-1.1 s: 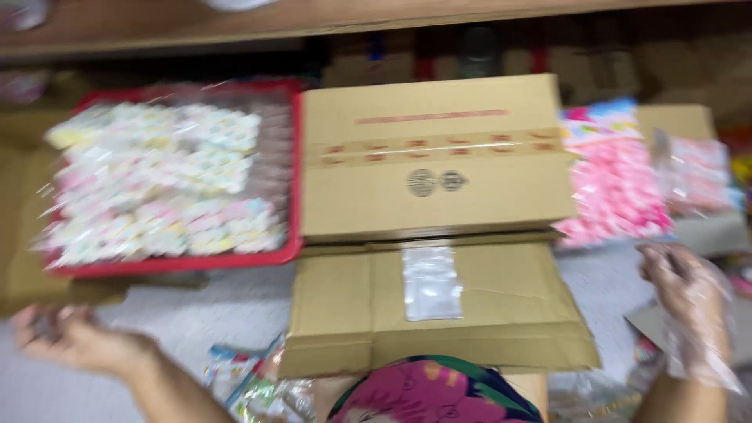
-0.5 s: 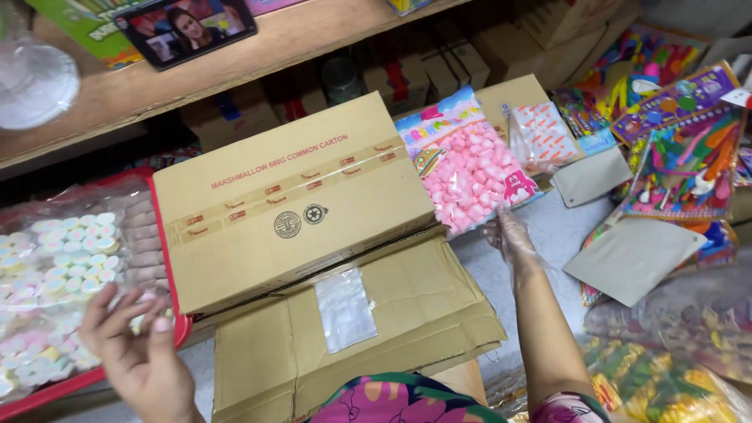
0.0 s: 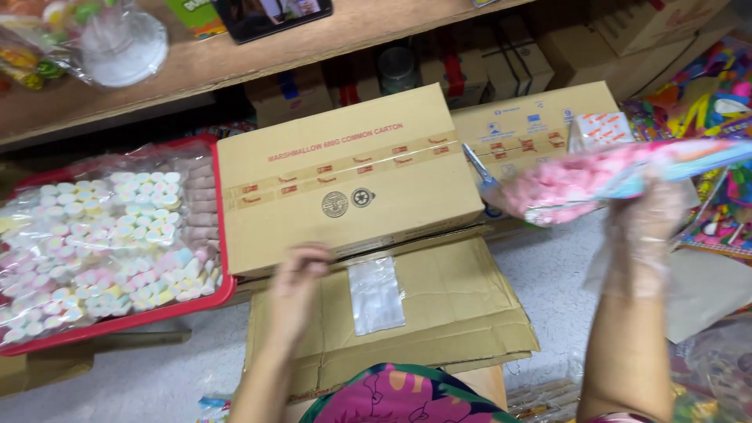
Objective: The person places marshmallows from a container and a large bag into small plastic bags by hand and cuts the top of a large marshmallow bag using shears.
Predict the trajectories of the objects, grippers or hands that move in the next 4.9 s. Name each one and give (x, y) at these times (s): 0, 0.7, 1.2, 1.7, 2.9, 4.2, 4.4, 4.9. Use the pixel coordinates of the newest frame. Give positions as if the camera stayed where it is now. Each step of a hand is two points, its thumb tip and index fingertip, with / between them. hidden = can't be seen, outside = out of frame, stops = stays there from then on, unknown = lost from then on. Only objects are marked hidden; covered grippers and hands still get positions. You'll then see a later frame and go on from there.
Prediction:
large bag of pink marshmallows: (611, 179) (475, 208) (320, 197) (330, 193) (328, 195) (334, 194) stops
blue-handled scissors: (484, 176) (484, 176) (484, 176) (491, 194) (476, 226) (441, 275) (431, 263) (422, 260)
left hand: (324, 268)/(327, 262) (359, 225)/(363, 220) (253, 200)/(248, 208) (297, 216)/(299, 194) (389, 204)/(384, 201) (405, 245)/(379, 175) (405, 247)/(386, 176) (404, 254)/(386, 176)
right hand: (637, 180)/(636, 176) (423, 132)/(433, 142) (514, 195)/(518, 199) (501, 205)/(501, 194) (519, 255)/(500, 203) (482, 287)/(448, 288) (466, 265)/(438, 279) (443, 285)/(430, 268)

